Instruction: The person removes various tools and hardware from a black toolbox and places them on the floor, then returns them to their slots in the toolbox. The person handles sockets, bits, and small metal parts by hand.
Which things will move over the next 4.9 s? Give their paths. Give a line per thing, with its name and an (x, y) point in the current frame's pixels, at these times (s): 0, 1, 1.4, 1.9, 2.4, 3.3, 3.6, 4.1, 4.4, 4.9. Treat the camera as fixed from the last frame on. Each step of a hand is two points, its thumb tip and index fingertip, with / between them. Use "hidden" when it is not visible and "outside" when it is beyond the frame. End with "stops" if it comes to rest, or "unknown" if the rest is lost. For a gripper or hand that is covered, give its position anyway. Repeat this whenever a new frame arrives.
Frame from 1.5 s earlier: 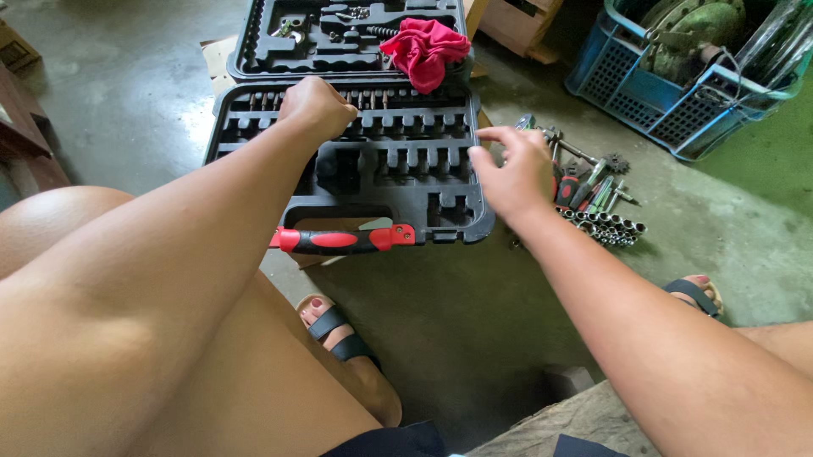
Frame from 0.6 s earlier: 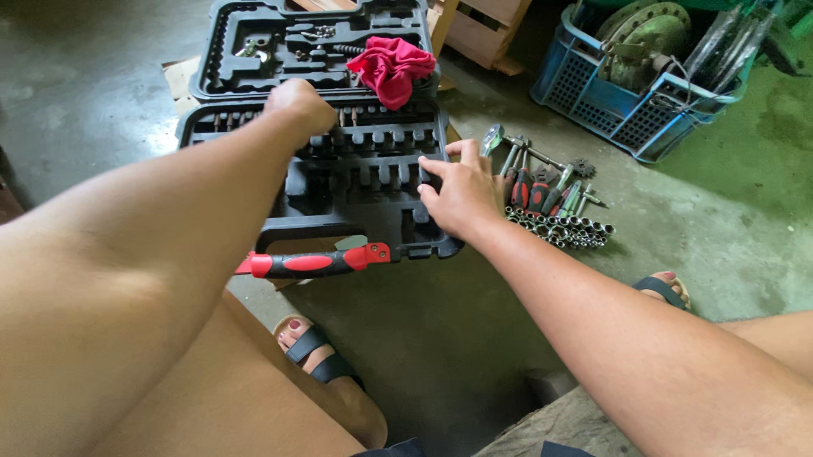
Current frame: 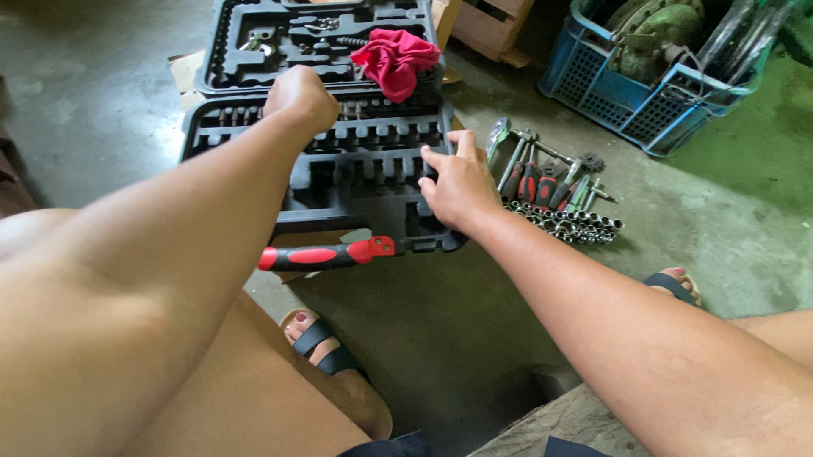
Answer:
small metal screwdriver bit: hidden (366, 161) (384, 156) (411, 125) (421, 137) (418, 140) (419, 141) (420, 143) (430, 125) (498, 194)
small metal screwdriver bit: (346, 110) (346, 110) hidden hidden hidden (342, 109) (351, 114) (368, 123) (416, 138) (478, 186)
left hand: (332, 103)/(316, 104) (364, 161)/(354, 151) (391, 141)/(386, 147) (349, 122)/(346, 122) (355, 112)/(323, 115) (336, 100)/(320, 91) (338, 129)/(326, 130) (366, 133)/(348, 136) (413, 149)/(395, 152) (470, 185)/(454, 192)
right hand: (423, 186)/(424, 151) (420, 183)/(424, 145) (380, 168)/(389, 143) (409, 135)/(414, 129) (422, 141)/(428, 136) (416, 146)/(422, 143) (417, 153)/(428, 149) (421, 153)/(430, 147) (432, 136)/(434, 128) (489, 194)/(477, 193)

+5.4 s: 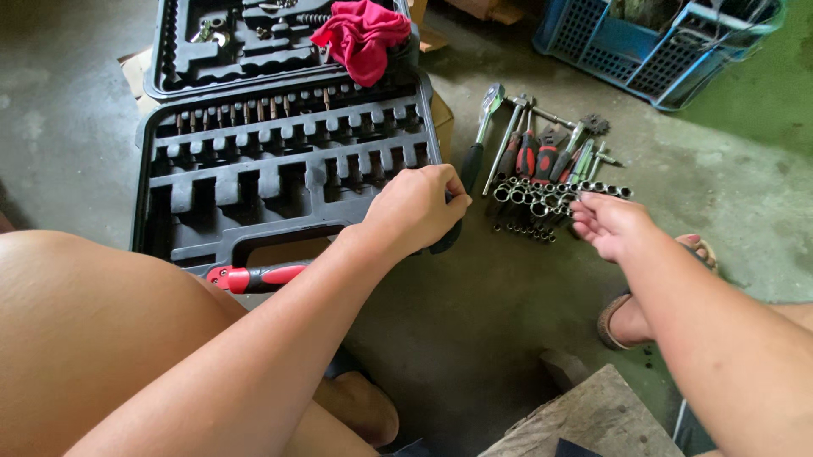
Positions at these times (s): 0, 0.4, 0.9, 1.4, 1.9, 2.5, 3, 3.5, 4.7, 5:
small metal screwdriver bit: (535, 209) (568, 233) stops
small metal screwdriver bit: (578, 197) (586, 224) (581, 233) (573, 230) stops
small metal screwdriver bit: (327, 98) (327, 98) (327, 98) (327, 98) (327, 98) hidden hidden (312, 87) (404, 137) (490, 179)
left hand: (465, 203)/(453, 199) (471, 201)/(458, 197) (473, 200)/(460, 198) (469, 200)/(458, 197) (435, 159)/(424, 163) (334, 111)/(329, 107) (323, 92)/(303, 103) (318, 88)/(303, 93) (407, 140)/(398, 152) (425, 176)/(407, 175)
right hand: (586, 197)/(582, 198) (591, 230)/(587, 228) (581, 230)/(583, 226) (590, 236)/(582, 229) (602, 178)/(602, 176) (420, 110)/(424, 97) (391, 133)/(395, 105) (388, 134)/(387, 100) (456, 136)/(459, 123) (560, 166)/(577, 159)

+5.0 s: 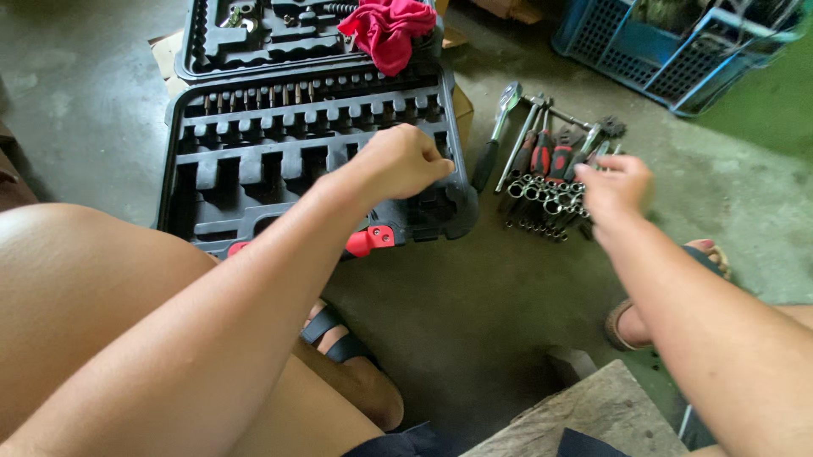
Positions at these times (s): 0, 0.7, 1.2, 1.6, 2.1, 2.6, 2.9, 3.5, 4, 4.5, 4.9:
small metal screwdriver bit: (510, 177) (599, 230) stops
small metal screwdriver bit: (311, 91) (311, 91) (311, 91) (311, 91) (311, 91) hidden hidden hidden (360, 85) (449, 139) (579, 183)
left hand: (450, 170)/(432, 169) (482, 159)/(467, 162) (487, 162)/(469, 172) (474, 164)/(462, 168) (360, 119)/(358, 120) (299, 96)/(298, 90) (301, 94)/(287, 86) (296, 96)/(303, 91) (361, 83)/(358, 117) (449, 138)/(439, 171) (492, 183)/(477, 197)
right hand: (579, 168)/(596, 162) (603, 239)/(604, 233) (605, 241)/(597, 233) (616, 187)/(619, 188) (484, 113)/(490, 109) (384, 141)/(393, 109) (382, 143)/(389, 116) (381, 145)/(387, 121) (386, 135)/(391, 108) (456, 147)/(459, 136) (577, 185)/(586, 184)

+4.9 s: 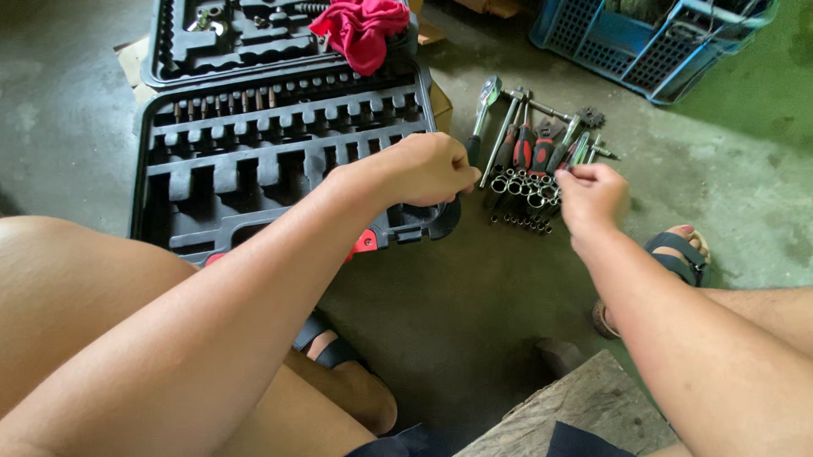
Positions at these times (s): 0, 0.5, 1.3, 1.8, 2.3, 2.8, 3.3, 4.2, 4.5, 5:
small metal screwdriver bit: (563, 171) (589, 229) (582, 228) hidden hidden hidden hidden hidden hidden hidden
small metal screwdriver bit: (272, 98) (272, 98) (272, 98) (272, 98) hidden hidden hidden (329, 67) (380, 100) (562, 139)
left hand: (475, 176)/(460, 191) (482, 167)/(467, 183) (479, 157)/(465, 176) (467, 151)/(450, 166) (337, 108)/(317, 124) (264, 98)/(252, 93) (281, 95)/(242, 81) (323, 83)/(316, 107) (379, 95)/(368, 125) (431, 139)/(420, 157)
right hand: (561, 174)/(570, 172) (586, 235)/(590, 230) (587, 228)/(585, 222) (589, 209)/(586, 208) (523, 138)/(520, 131) (401, 132)/(410, 101) (346, 127)/(353, 89) (345, 128)/(351, 90) (377, 110)/(374, 108) (555, 144)/(561, 149)

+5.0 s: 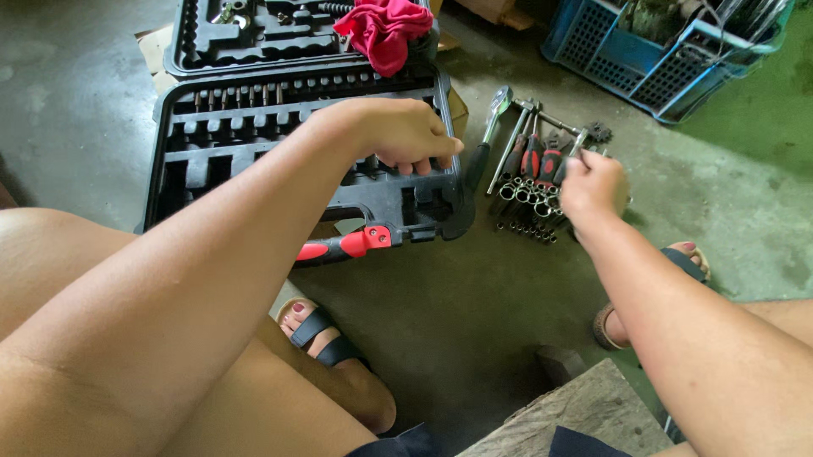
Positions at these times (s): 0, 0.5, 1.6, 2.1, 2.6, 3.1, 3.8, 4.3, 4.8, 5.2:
small metal screwdriver bit: (578, 155) (604, 238) (592, 242) hidden hidden hidden hidden hidden hidden hidden
small metal screwdriver bit: (280, 94) (280, 94) (280, 94) hidden hidden hidden hidden (394, 102) (576, 187) (593, 229)
left hand: (457, 146)/(442, 163) (477, 135)/(463, 156) (487, 139)/(472, 158) (434, 111)/(428, 118) (292, 98)/(263, 96) (294, 97)/(264, 89) (318, 69)/(292, 85) (407, 90)/(394, 125) (508, 171)/(483, 185) (515, 182)/(493, 193)
right hand: (571, 159)/(576, 164) (597, 246)/(598, 243) (596, 237)/(597, 235) (594, 167)/(600, 161) (492, 104)/(493, 94) (367, 133)/(374, 92) (351, 149)/(361, 101) (398, 113)/(405, 102) (580, 180)/(582, 187) (591, 235)/(588, 239)

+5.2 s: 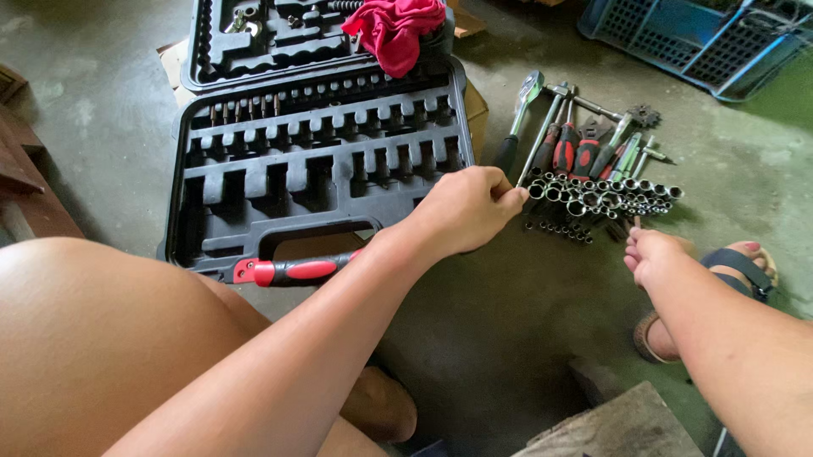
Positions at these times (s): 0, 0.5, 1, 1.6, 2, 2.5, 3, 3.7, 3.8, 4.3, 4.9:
small metal screwdriver bit: (636, 223) (619, 234) (625, 234) hidden hidden hidden hidden hidden hidden hidden hidden
left hand: (527, 194)/(503, 205) (523, 190)/(508, 213) (520, 193)/(506, 215) (426, 152)/(418, 174) (300, 115)/(277, 133) (261, 108)/(239, 113) (258, 105)/(230, 99) (266, 105)/(260, 114) (267, 98)/(261, 114) (262, 123)/(267, 122) (264, 103)/(253, 121)
right hand: (634, 230)/(631, 233) (622, 238)/(619, 238) (629, 238)/(624, 237) (635, 146)/(638, 148) (461, 108)/(466, 89) (348, 146)/(356, 104) (336, 159)/(338, 111) (341, 162)/(340, 112) (340, 162)/(336, 110) (332, 159)/(331, 118) (330, 157)/(327, 116)

